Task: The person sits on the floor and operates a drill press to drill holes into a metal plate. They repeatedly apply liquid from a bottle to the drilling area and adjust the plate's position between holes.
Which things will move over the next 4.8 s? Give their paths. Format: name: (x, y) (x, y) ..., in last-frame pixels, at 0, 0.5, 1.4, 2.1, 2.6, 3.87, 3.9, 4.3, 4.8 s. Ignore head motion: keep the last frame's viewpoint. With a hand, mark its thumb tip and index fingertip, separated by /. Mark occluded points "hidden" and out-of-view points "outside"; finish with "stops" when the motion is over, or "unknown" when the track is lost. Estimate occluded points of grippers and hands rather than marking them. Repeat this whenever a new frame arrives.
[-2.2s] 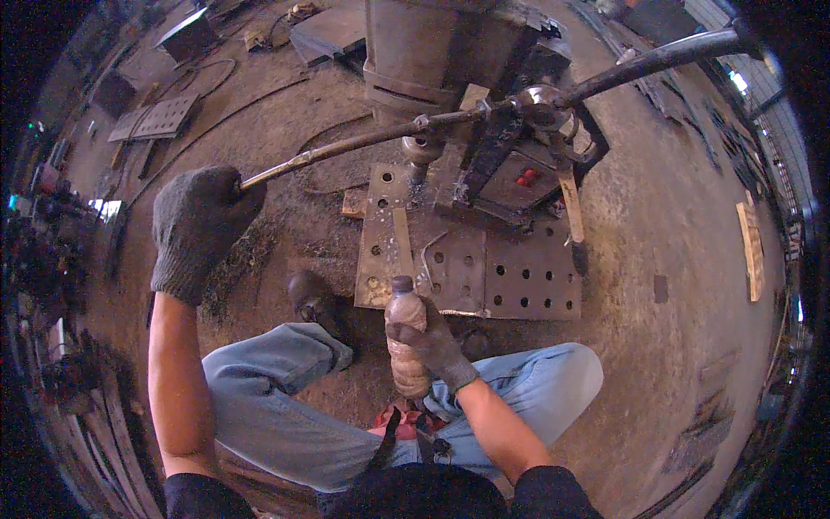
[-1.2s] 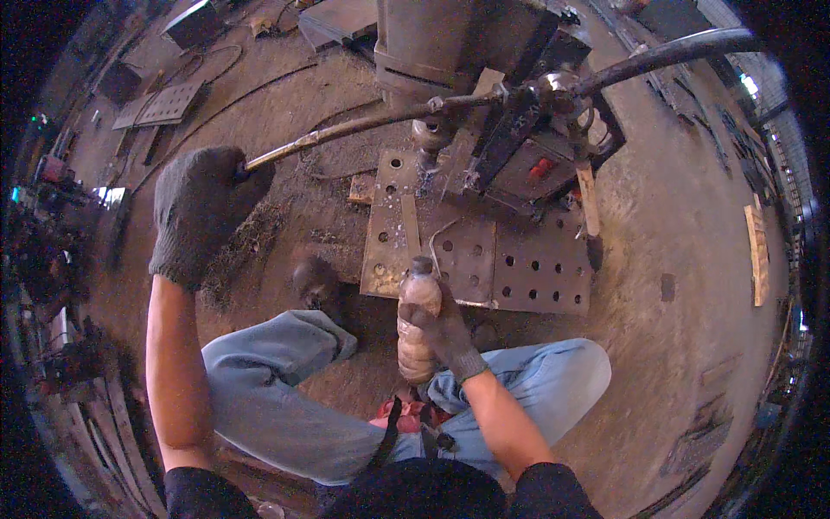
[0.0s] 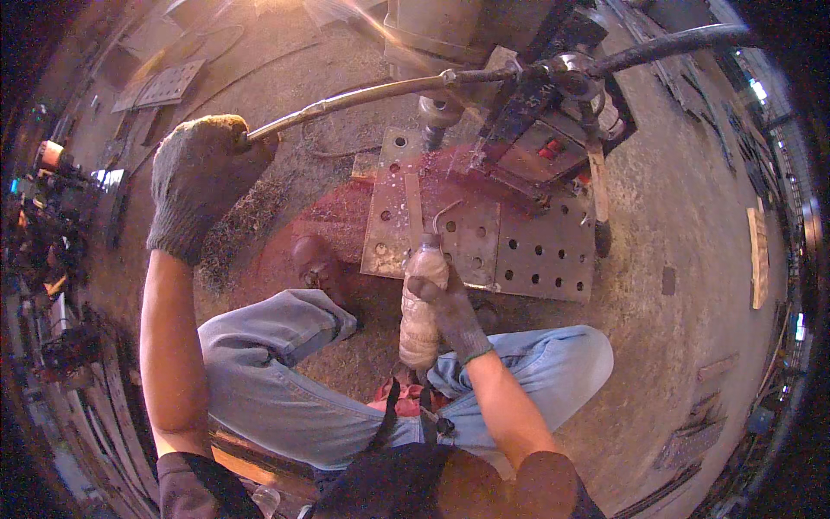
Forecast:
right hand: (413, 280)/(423, 259) (429, 263)/(418, 274) (424, 273)/(421, 266) (429, 264)/(419, 270) (412, 280)/(423, 260) (427, 265)/(418, 271) (431, 264)/(419, 271) (437, 259)/(422, 271) (427, 266)/(430, 258)

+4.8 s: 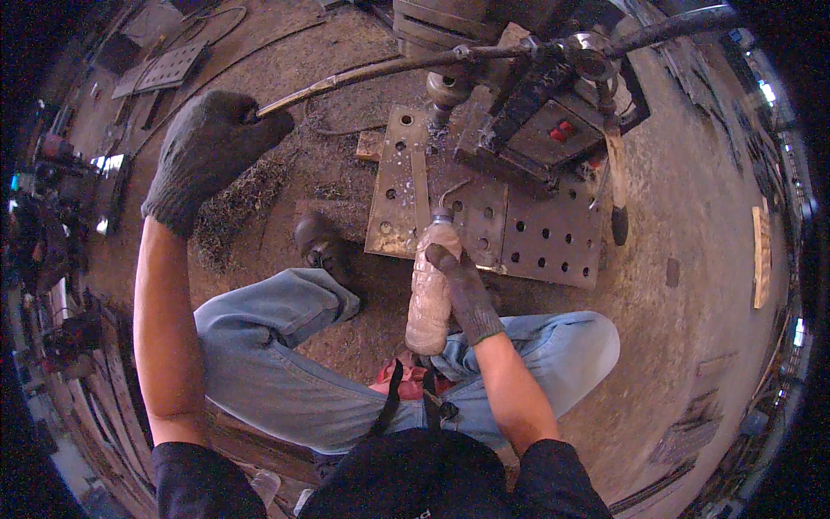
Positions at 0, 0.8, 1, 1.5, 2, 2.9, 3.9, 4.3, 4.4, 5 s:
left hand: (282, 121)/(237, 139) (283, 123)/(237, 141) (284, 124)/(241, 141) (282, 127)/(241, 142) (282, 127)/(241, 142) (283, 124)/(242, 147) (289, 128)/(248, 142) (288, 125)/(255, 145) (284, 129)/(253, 152) (301, 123)/(257, 145)
right hand: (433, 245)/(435, 238) (433, 246)/(429, 245) (426, 258)/(426, 244) (441, 238)/(422, 250) (441, 237)/(425, 255) (440, 240)/(423, 250) (429, 250)/(432, 238) (436, 245)/(425, 249) (448, 238)/(429, 249) (439, 251)/(437, 246)

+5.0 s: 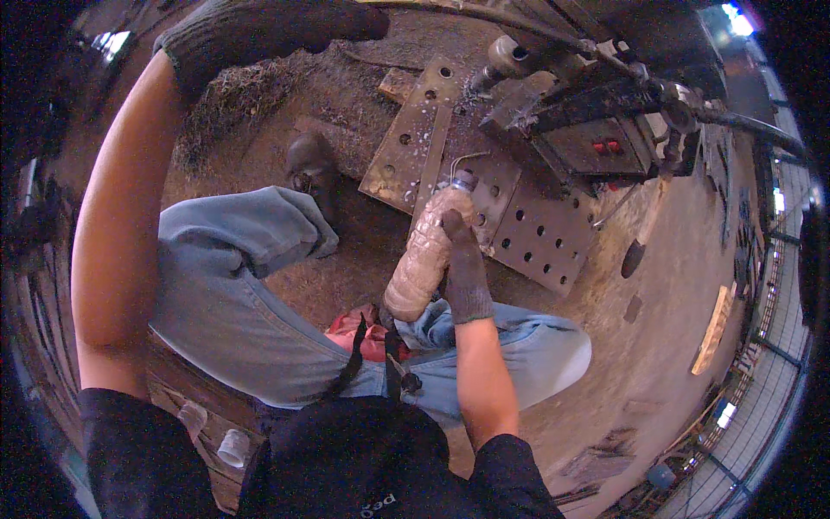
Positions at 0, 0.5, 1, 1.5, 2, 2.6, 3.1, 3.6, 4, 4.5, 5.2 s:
metal drill press feed lever: (521, 22) (521, 22) (518, 24) (508, 36) (494, 37) (493, 45) stops
left hand: (384, 22)/(310, 30) (384, 26)/(309, 32) (378, 28)/(306, 39) (366, 47)/(319, 55) (354, 55)/(314, 62) (360, 58)/(318, 65) (363, 61)/(318, 66) (362, 60)/(317, 68) (365, 60)/(318, 70) stops
right hand: (446, 214)/(439, 208) (465, 205)/(441, 208) (466, 203)/(442, 206) (449, 206)/(443, 198) (451, 201)/(427, 208) (440, 209)/(438, 194) (454, 201)/(428, 208) (447, 204)/(436, 198) (447, 205)/(432, 201) (458, 201)/(428, 207) (438, 209)/(445, 196)

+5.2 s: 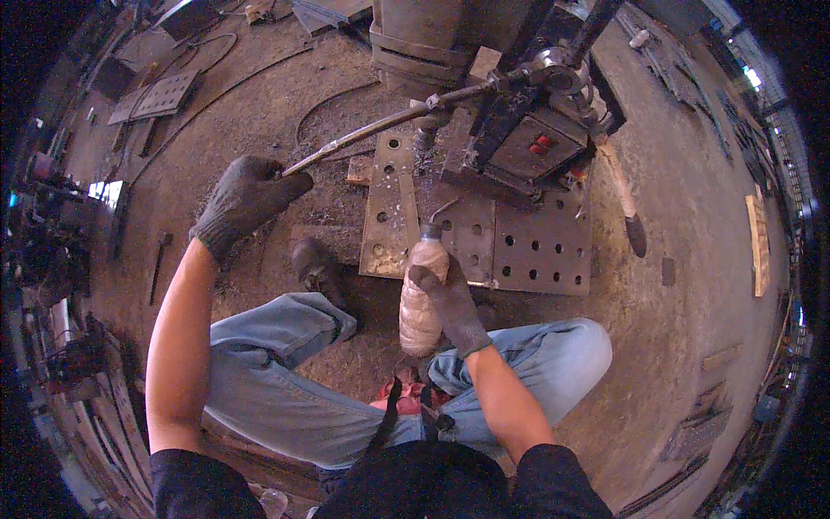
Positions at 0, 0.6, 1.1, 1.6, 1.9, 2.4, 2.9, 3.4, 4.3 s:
right hand: (416, 270)/(427, 254) (429, 258)/(417, 272) (430, 256)/(420, 269) (415, 274)/(424, 255) (431, 259)/(415, 268) (433, 258)/(415, 271) (398, 288)/(415, 261) (427, 258)/(414, 268) (427, 262)/(417, 263)

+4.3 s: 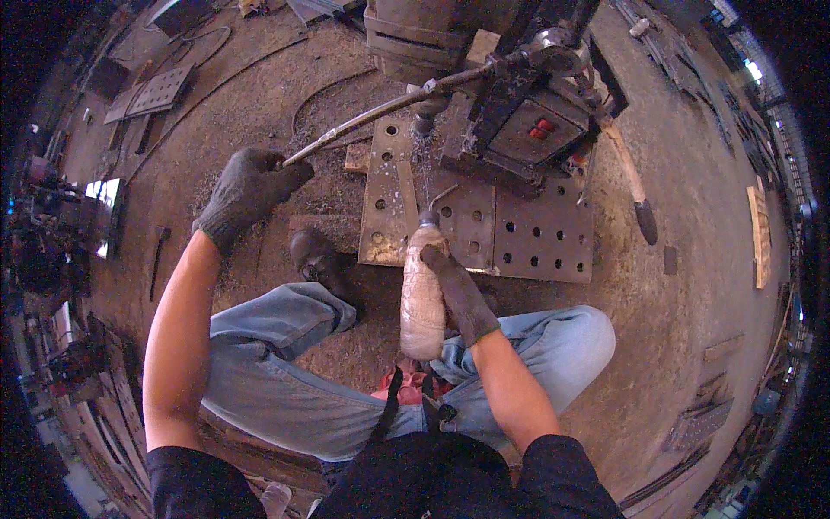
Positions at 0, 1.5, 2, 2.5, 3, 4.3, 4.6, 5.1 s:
right hand: (427, 248)/(416, 250) (424, 249)/(418, 251) (414, 259)/(414, 249) (435, 243)/(418, 261) (432, 245)/(417, 260) (436, 242)/(418, 260) (436, 242)/(419, 258) (412, 262)/(412, 247)

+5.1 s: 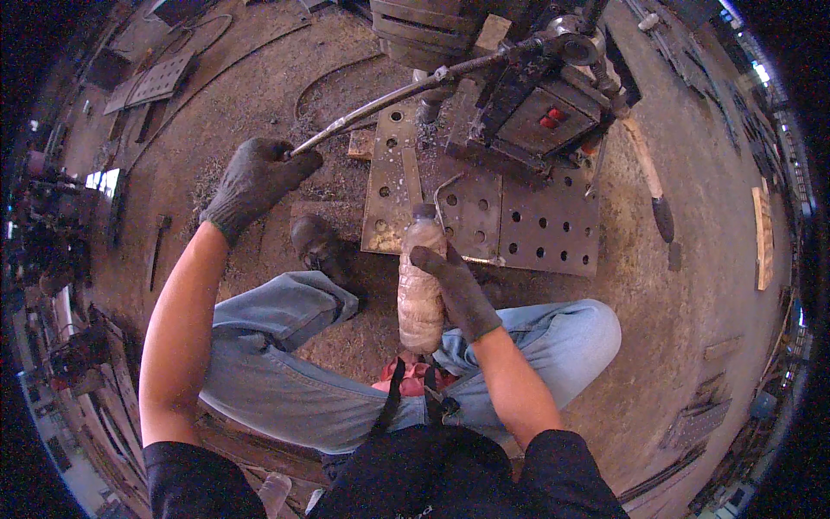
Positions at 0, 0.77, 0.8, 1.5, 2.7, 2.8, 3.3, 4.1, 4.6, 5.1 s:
right hand: (417, 251)/(417, 236) (447, 232)/(425, 248) (446, 233)/(424, 249) (431, 240)/(417, 240) (439, 235)/(420, 247) (437, 237)/(421, 243) (413, 256)/(414, 244) (441, 233)/(422, 251) (420, 248)/(413, 241) (434, 235)/(419, 247)

